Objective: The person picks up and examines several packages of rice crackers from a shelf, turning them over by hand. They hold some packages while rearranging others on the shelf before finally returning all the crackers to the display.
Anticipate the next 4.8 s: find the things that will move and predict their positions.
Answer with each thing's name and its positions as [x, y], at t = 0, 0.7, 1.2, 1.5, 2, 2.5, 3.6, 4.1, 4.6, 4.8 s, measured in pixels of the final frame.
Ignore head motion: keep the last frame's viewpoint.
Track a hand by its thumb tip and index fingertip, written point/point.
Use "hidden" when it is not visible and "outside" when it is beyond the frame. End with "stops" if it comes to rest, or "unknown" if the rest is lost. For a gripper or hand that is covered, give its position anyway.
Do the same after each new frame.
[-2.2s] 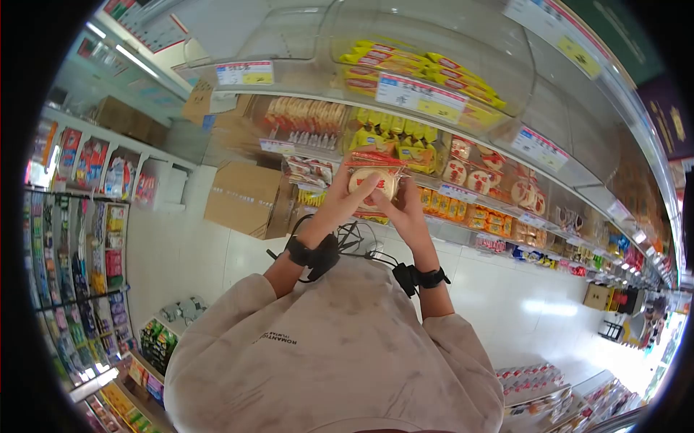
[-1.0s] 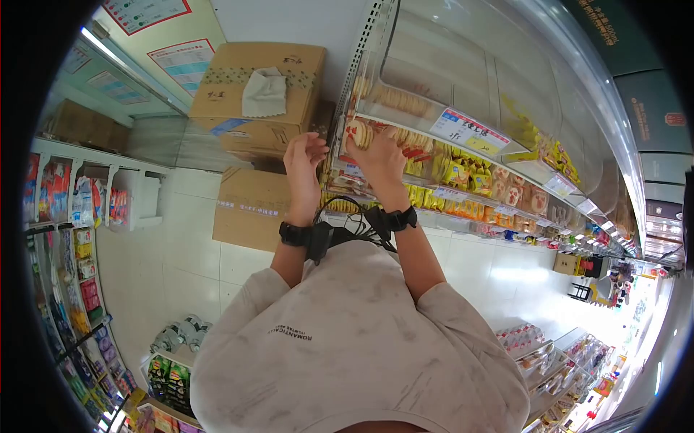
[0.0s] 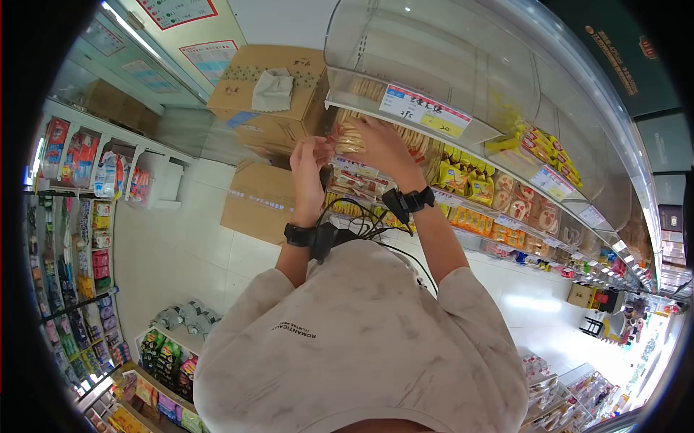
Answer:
stack of wrapped round rice crackers: [350, 137] [358, 143] [363, 149] [360, 149] [354, 149] [352, 148] [360, 151] stops
wrapped round rice cracker pack: hidden hidden [396, 146] [364, 143] [380, 149] [381, 145] [395, 136] hidden hidden hidden
left hand: [312, 140]/[323, 140] [335, 145]/[311, 136] [352, 145]/[338, 137] [342, 141]/[345, 139] [338, 141]/[346, 143] [321, 127]/[345, 135] [351, 154]/[344, 145] [347, 151]/[342, 141] [336, 141]/[328, 125] [322, 143]/[314, 129]
right hand: [350, 156]/[351, 120] [369, 147]/[368, 128] [408, 142]/[405, 141] [371, 140]/[376, 129] [390, 146]/[395, 138] [388, 142]/[395, 130] [398, 145]/[404, 130] [386, 170]/[388, 166] [398, 175]/[401, 160] [478, 186]/[478, 176]

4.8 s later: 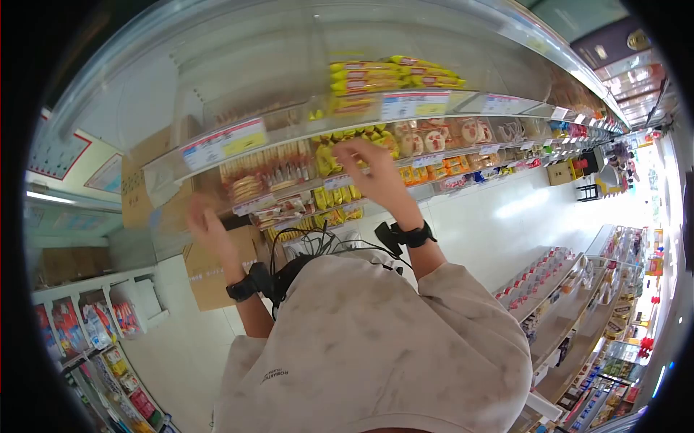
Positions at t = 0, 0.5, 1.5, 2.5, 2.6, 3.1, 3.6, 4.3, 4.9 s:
stack of wrapped round rice crackers: hidden hidden [368, 170] [354, 183] [348, 184] [333, 183] [354, 168] [277, 162] [279, 174]
left hand: [207, 207]/[196, 198] [276, 202]/[275, 193] [381, 162]/[380, 153] [369, 180]/[362, 166] [363, 178]/[355, 163] [342, 175]/[334, 166] [362, 164]/[355, 154] [250, 181]/[235, 174] [268, 179]/[256, 171]
right hand: [343, 158]/[338, 148] [407, 123]/[414, 117] [423, 136]/[425, 120] [428, 135]/[427, 126] [423, 127]/[427, 119] [447, 135]/[445, 130] [372, 177]/[372, 155] [289, 172]/[278, 147] [285, 188]/[273, 161]

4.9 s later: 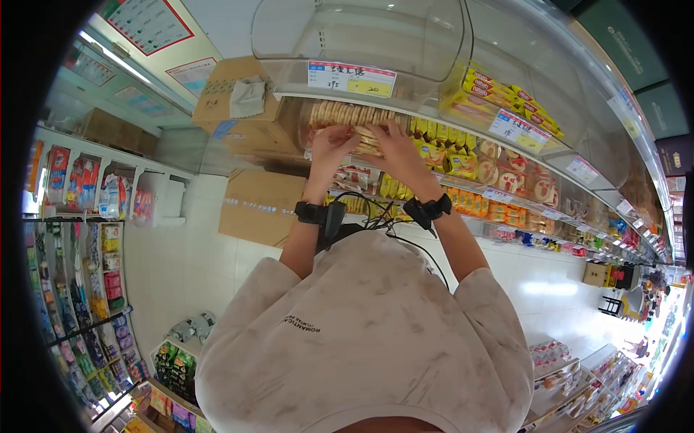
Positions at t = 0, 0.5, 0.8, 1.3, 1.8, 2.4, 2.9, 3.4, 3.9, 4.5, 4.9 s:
wrapped round rice cracker pack: hidden [393, 124] [427, 139] [480, 164] [425, 149] [389, 139] hidden hidden hidden hidden hidden
left hand: [356, 139]/[348, 128] [359, 138]/[350, 134] [371, 141]/[367, 131] [386, 151]/[386, 145] [379, 150]/[378, 146] [373, 162]/[372, 154] [372, 166]/[373, 152] [372, 169]/[373, 153] [379, 168]/[381, 147] [380, 168]/[388, 145] [379, 169]/[388, 145]
right hand: [368, 154]/[369, 125] [407, 125]/[411, 116] [443, 143]/[444, 135] [493, 173]/[492, 169] [427, 159]/[439, 135] [388, 147]/[387, 128] [382, 147]/[387, 140] [385, 144]/[387, 139] [386, 148]/[385, 133] [518, 173]/[519, 169] [509, 173]/[513, 170]

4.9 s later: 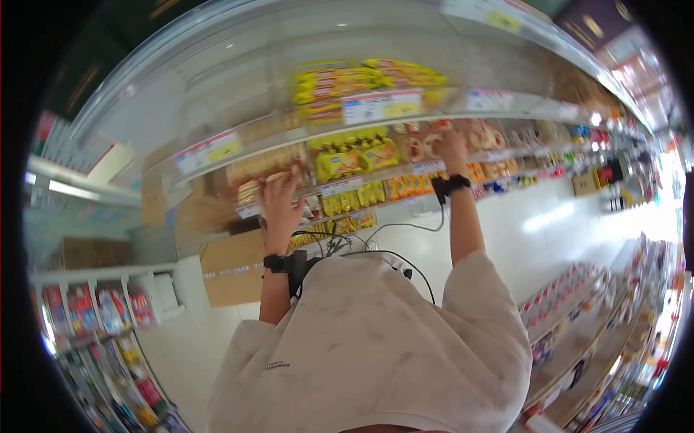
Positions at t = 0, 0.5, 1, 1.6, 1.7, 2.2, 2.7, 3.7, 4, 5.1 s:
wrapped round rice cracker pack: [436, 144] [334, 172] [291, 159] [302, 172] [300, 174] [285, 175] hidden hidden hidden hidden
left hand: [300, 198]/[297, 174] [298, 197]/[294, 176] [293, 200]/[288, 181] [292, 201]/[286, 181] [292, 201]/[286, 181] [293, 202]/[284, 181] [295, 200]/[286, 180] [306, 172]/[299, 156] [301, 164]/[295, 158] [306, 166]/[300, 150]
right hand: [435, 138]/[438, 133] [337, 169]/[342, 146] [288, 159]/[284, 136] [294, 163]/[294, 154] [292, 167]/[294, 160] [285, 171]/[289, 163] [295, 187]/[300, 180] [342, 191]/[335, 185] [347, 194]/[340, 188] [345, 201]/[338, 197]

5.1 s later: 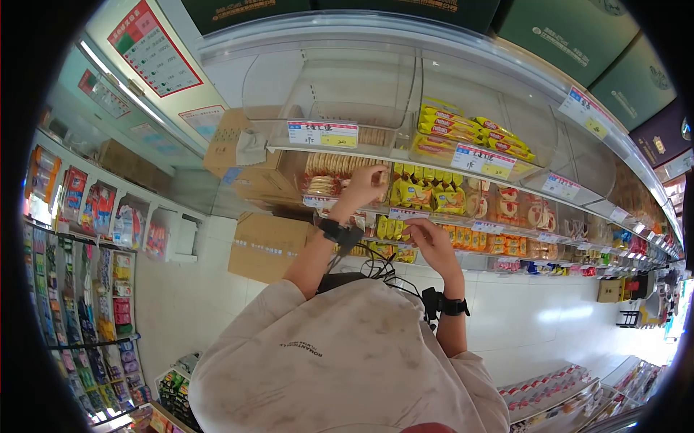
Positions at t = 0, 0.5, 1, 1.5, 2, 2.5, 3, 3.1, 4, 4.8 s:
left hand: [387, 185]/[385, 168] [374, 182]/[377, 171] [382, 186]/[379, 175] [374, 185]/[374, 180] [382, 186]/[377, 183] [388, 157]/[381, 150] [384, 156]/[381, 151] [384, 156]/[381, 152] [374, 190]/[371, 184] [374, 194]/[377, 186]
right hand: [413, 229]/[407, 223] [414, 229]/[407, 224] [413, 227]/[407, 221] [418, 227]/[412, 223] [416, 226]/[410, 222] [428, 232]/[422, 226] [410, 226]/[406, 216] [396, 210]/[394, 197] [384, 189]/[384, 182] [458, 206]/[458, 199]

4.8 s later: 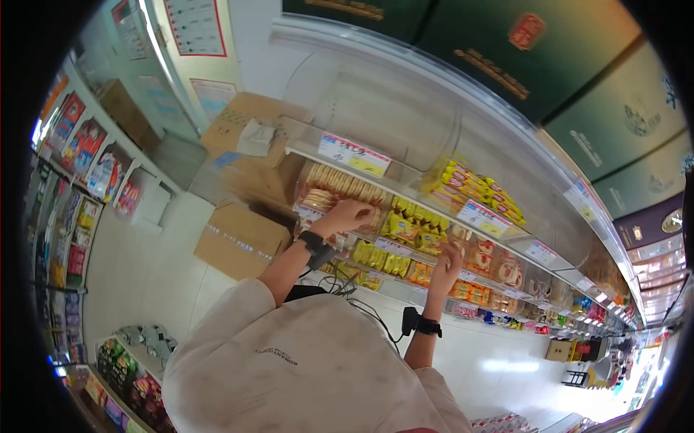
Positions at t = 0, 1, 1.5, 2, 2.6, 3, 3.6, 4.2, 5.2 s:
stack of wrapped round rice crackers: hidden hidden hidden hidden hidden hidden [472, 278] [445, 257] [430, 256]
wrapped round rice cracker pack: hidden hidden hidden hidden hidden hidden [517, 273] [501, 255] hidden
left hand: [368, 221]/[372, 214] [336, 234]/[342, 203] [343, 233]/[345, 201] [368, 225]/[355, 194] [413, 238]/[412, 222] [425, 255]/[428, 242] [462, 271]/[462, 265] [448, 262]/[445, 243] [436, 259]/[435, 241]
right hand: [443, 250]/[445, 243] [350, 221]/[359, 211] [362, 238]/[373, 223] [490, 254]/[501, 252] [475, 225]/[482, 209] [474, 235]/[478, 225] [481, 290]/[490, 273] [483, 257]/[497, 248] [470, 257]/[480, 255]

